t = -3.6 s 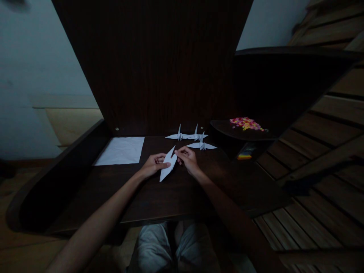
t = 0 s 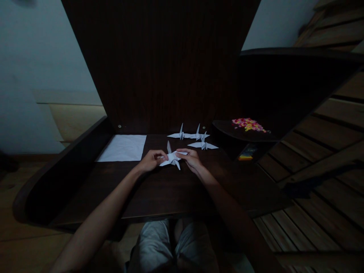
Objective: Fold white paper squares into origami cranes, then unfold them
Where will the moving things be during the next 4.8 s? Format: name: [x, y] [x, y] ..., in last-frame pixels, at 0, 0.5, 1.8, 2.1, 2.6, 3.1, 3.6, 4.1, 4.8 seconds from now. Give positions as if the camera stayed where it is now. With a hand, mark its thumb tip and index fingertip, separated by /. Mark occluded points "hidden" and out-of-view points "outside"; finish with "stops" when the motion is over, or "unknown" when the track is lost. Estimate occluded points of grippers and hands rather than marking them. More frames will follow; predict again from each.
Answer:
white origami crane: [172, 158] [171, 157] [171, 147] [177, 143] [179, 142] [182, 143] stops
white paper square: [124, 148] [124, 148] [124, 148] [124, 148] [122, 147] [122, 147] [131, 151] [163, 169] [168, 160]
left hand: [168, 160]/[166, 160] [164, 158]/[159, 152] [146, 151]/[141, 150] [143, 150]/[141, 149] [141, 148]/[140, 150] [139, 150]/[139, 151] [148, 156]/[148, 157] [169, 172]/[168, 170] [156, 157]/[155, 156]
right hand: [175, 155]/[176, 151] [176, 154]/[176, 152] [176, 146]/[176, 149] [181, 143]/[181, 144] [181, 145]/[185, 147] [175, 158]/[178, 162] [169, 153]/[164, 158] [175, 164]/[174, 161] [182, 154]/[180, 152]

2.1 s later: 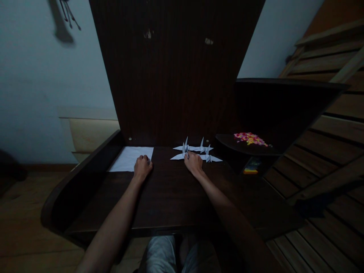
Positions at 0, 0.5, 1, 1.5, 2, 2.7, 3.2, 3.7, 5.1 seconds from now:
white paper square: [131, 159] [131, 158] [131, 158] [141, 162] [170, 180] [175, 171] [174, 170] [168, 181] [171, 180]
left hand: [151, 161]/[149, 160] [149, 160]/[148, 162] [147, 161]/[147, 163] [157, 167]/[156, 168] [176, 183]/[175, 181] [164, 168]/[163, 167] [164, 167]/[162, 166] [162, 162]/[165, 166] [163, 162]/[171, 173]
right hand: [186, 155]/[186, 156] [186, 157]/[190, 159] [181, 169]/[184, 174] [176, 165]/[171, 170] [182, 175]/[181, 173] [188, 165]/[186, 163] [193, 161]/[182, 166] [179, 181]/[174, 174] [180, 177]/[180, 175]

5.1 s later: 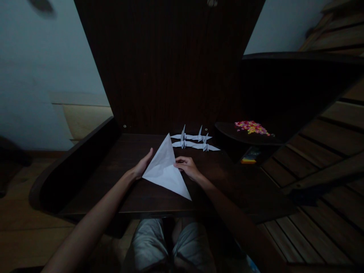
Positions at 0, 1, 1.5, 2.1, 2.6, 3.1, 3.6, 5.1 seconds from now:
white paper square: [166, 168] [173, 163] [169, 167] [169, 157] [170, 167] [173, 168] [167, 158] [169, 164]
left hand: [156, 150]/[165, 161] [154, 161]/[161, 157] [160, 168]/[162, 162] [163, 161]/[161, 159] [165, 165]/[166, 162] [160, 163]/[164, 161] [161, 161]/[160, 152] [167, 162]/[166, 169]
right hand: [174, 166]/[174, 163] [179, 160]/[177, 153] [175, 167]/[174, 156] [175, 164]/[174, 157] [173, 166]/[173, 163] [180, 159]/[174, 162] [174, 163]/[176, 152] [173, 160]/[172, 168]

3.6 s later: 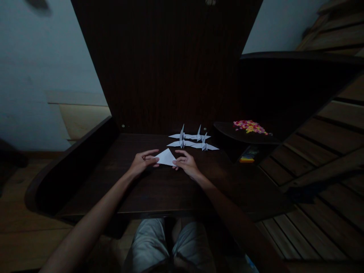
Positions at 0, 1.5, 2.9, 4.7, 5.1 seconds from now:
white paper square: [166, 158] [168, 163] [170, 171] [167, 165] [166, 166]
left hand: [160, 160]/[159, 152] [166, 162]/[165, 169] [165, 165]/[166, 166] [161, 159]/[158, 151] [158, 158]/[157, 151]
right hand: [173, 163]/[175, 152] [172, 160]/[171, 167] [177, 156]/[178, 161] [177, 158]/[174, 152] [169, 166]/[170, 163]

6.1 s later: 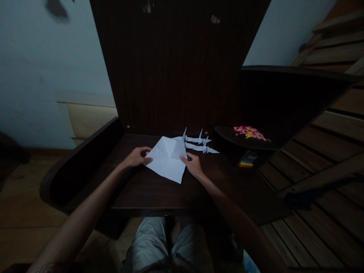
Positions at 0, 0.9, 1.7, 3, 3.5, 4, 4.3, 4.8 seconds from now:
white paper square: [168, 158] [169, 152] [167, 154] [164, 150] [170, 157] stops
left hand: [153, 159]/[154, 153] [157, 151]/[156, 148] [158, 152]/[156, 148] [151, 150]/[149, 151] [156, 156]/[153, 156] [157, 154]/[153, 147] [158, 155]/[153, 144] [162, 157]/[157, 151]
right hand: [181, 157]/[180, 159] [185, 152]/[184, 152] [180, 157]/[180, 157] [192, 155]/[187, 150] [185, 153]/[184, 150] [183, 156]/[184, 156] stops

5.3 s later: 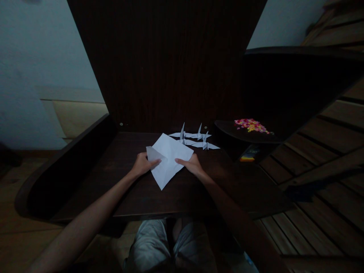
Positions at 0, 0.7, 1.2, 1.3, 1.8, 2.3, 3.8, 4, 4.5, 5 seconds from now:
left hand: [160, 161]/[156, 158] [161, 163]/[158, 161] [159, 178]/[163, 174] [161, 182]/[163, 174] [161, 170]/[163, 168] [160, 166]/[160, 150] [156, 165]/[162, 165] [160, 169]/[163, 164] [162, 175]/[164, 165] [163, 172]/[165, 166]
right hand: [177, 160]/[179, 153] [178, 158]/[181, 153] [177, 162]/[180, 161] [177, 162]/[179, 161] [172, 168]/[172, 166] [171, 174]/[168, 165] [174, 175]/[168, 166] [173, 175]/[169, 168] [172, 176]/[169, 169] [171, 172]/[170, 170]

